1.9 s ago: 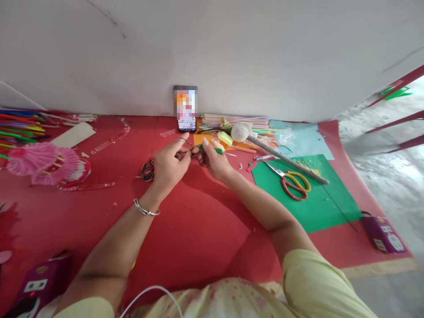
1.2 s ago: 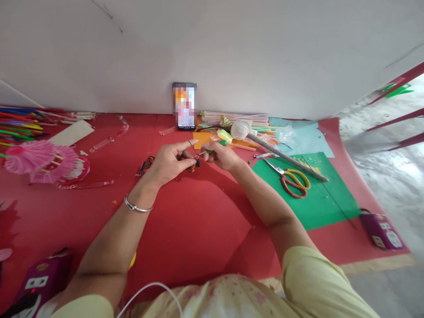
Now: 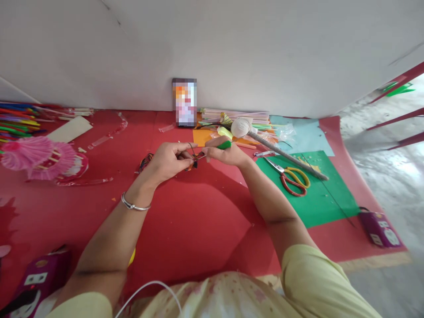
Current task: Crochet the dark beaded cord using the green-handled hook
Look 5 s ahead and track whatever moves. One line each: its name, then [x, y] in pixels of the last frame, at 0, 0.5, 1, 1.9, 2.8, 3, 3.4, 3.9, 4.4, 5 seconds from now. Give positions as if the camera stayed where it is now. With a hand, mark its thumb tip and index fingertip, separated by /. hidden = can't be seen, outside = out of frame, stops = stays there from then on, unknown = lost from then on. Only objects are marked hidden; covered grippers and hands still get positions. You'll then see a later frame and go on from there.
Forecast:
green-handled crochet hook: [223, 147] [218, 154] [208, 168] [228, 147] [216, 148] [221, 149] [225, 151] [211, 146] [215, 148] [224, 152]
dark beaded crochet cord: [195, 163] [191, 160] [186, 159] [189, 165] [191, 167] [189, 168] [189, 166] [192, 166] [193, 163] [193, 162]
left hand: [195, 161]/[198, 146] [191, 159]/[193, 143] [193, 148]/[191, 136] [194, 157]/[195, 148] [189, 152]/[192, 137] [188, 151]/[191, 137] [186, 154]/[191, 142] [192, 150]/[193, 134] [189, 150]/[192, 140] [190, 152]/[193, 141]
right hand: [200, 148]/[208, 162] [194, 153]/[213, 162] [190, 158]/[194, 154] [203, 142]/[204, 161] [204, 140]/[194, 153] [201, 148]/[196, 153] [202, 153]/[204, 158] [202, 129]/[198, 150] [205, 134]/[196, 150] [203, 147]/[200, 154]

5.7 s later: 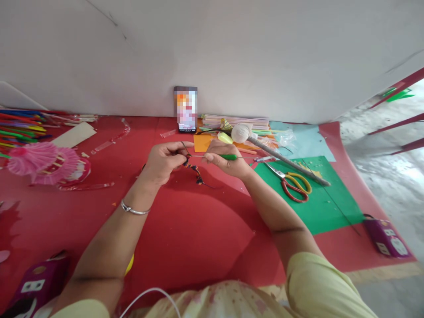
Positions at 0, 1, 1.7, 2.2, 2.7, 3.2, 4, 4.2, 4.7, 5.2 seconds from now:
green-handled crochet hook: [227, 157] [216, 155] [225, 150] [227, 150] [222, 163] [218, 175] [227, 152] [215, 155] [210, 157] [214, 157]
dark beaded crochet cord: [194, 168] [198, 170] [198, 177] [199, 178] [198, 177] [197, 178] [196, 177] [197, 176] [193, 165] [196, 175]
left hand: [189, 159]/[193, 146] [195, 156]/[194, 139] [199, 168]/[202, 157] [199, 169]/[201, 161] [198, 167]/[198, 160] [194, 166]/[198, 156] [195, 166]/[197, 163] [199, 163]/[200, 158] [193, 153]/[192, 142] [189, 162]/[195, 153]
right hand: [204, 153]/[208, 167] [211, 137]/[200, 155] [203, 153]/[207, 166] [205, 149]/[210, 165] unknown

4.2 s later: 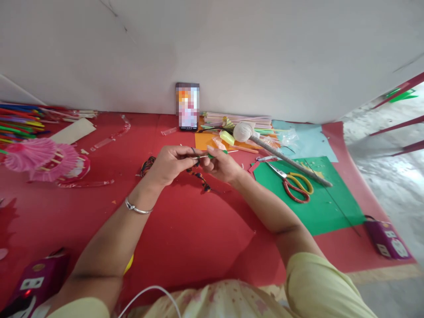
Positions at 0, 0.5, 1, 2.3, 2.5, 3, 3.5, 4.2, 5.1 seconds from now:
green-handled crochet hook: [217, 154] [212, 156] [217, 156] [228, 152] [227, 153] [226, 155] [225, 160] [211, 152] [218, 152]
dark beaded crochet cord: [198, 175] [194, 164] [197, 174] [198, 174] [198, 175] [197, 176] [197, 179] [196, 173] [194, 171]
left hand: [200, 161]/[202, 157] [194, 152]/[194, 140] [191, 160]/[197, 151] [189, 163]/[195, 158] [190, 162]/[194, 157] [194, 159]/[193, 160] [192, 159]/[189, 163] [196, 152]/[197, 138] [192, 147]/[193, 138]
right hand: [205, 142]/[207, 163] [213, 137]/[197, 155] [204, 160]/[198, 160] [206, 151]/[207, 167] [206, 148]/[205, 164] [205, 152]/[205, 164] [204, 162]/[203, 166] [206, 135]/[200, 156] [206, 136]/[202, 154]

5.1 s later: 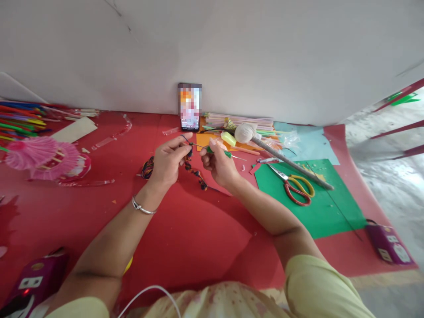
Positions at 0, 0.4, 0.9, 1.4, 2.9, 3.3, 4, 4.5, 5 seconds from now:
left hand: [194, 148]/[195, 139] [196, 150]/[196, 143] [197, 147]/[192, 150] [196, 146]/[191, 150] [195, 144]/[192, 147] [200, 147]/[197, 143] [198, 149]/[197, 148] [197, 147]/[195, 150] [196, 146]/[194, 151]

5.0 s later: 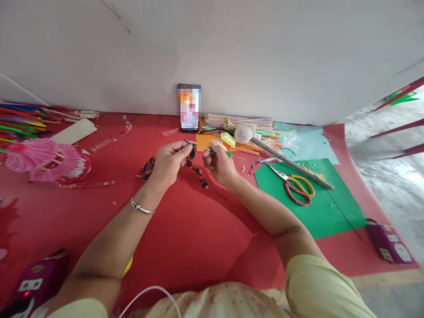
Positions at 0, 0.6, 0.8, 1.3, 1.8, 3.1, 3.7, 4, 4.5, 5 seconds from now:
dark beaded crochet cord: [197, 170] [197, 169] [197, 169] [197, 170] [197, 169] [199, 170] [198, 171] [199, 174] [202, 179] [203, 181]
left hand: [195, 147]/[193, 152] [196, 146]/[193, 153] [195, 146]/[194, 150] [196, 145]/[193, 152] [197, 146]/[193, 153] [202, 153]/[200, 144] [202, 155]/[192, 126] [203, 160]/[194, 129] [201, 162]/[204, 141] [204, 166]/[205, 144]
right hand: [211, 136]/[207, 154] [210, 136]/[207, 154] [209, 138]/[207, 154] [211, 138]/[207, 155] [210, 139]/[206, 155] [215, 136]/[206, 154] [212, 138]/[204, 155] [211, 145]/[201, 158] [216, 134]/[206, 158] [206, 140]/[210, 159]

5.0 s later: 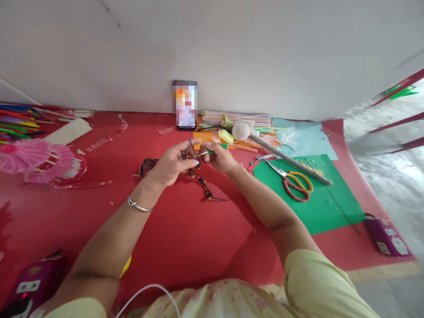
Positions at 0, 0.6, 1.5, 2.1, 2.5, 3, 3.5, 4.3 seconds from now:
green-handled crochet hook: [216, 149] [218, 149] [214, 165] [219, 169] [226, 154] [214, 152] [211, 153] [213, 155]
dark beaded crochet cord: [200, 179] [201, 180] [198, 178] [195, 178] [195, 177] [196, 174] [195, 172] [194, 167]
left hand: [201, 164]/[202, 142] [201, 167]/[206, 148] [197, 161]/[196, 141] [194, 162]/[196, 144] [196, 163]/[199, 150] [197, 155]/[194, 140] [193, 150]/[190, 138] [191, 155]/[191, 145]
right hand: [202, 138]/[207, 157] [204, 145]/[209, 160] [195, 156]/[205, 162] [196, 167]/[199, 160] [203, 157]/[210, 166] [206, 138]/[199, 155] [201, 139]/[195, 155] [203, 153]/[193, 161]

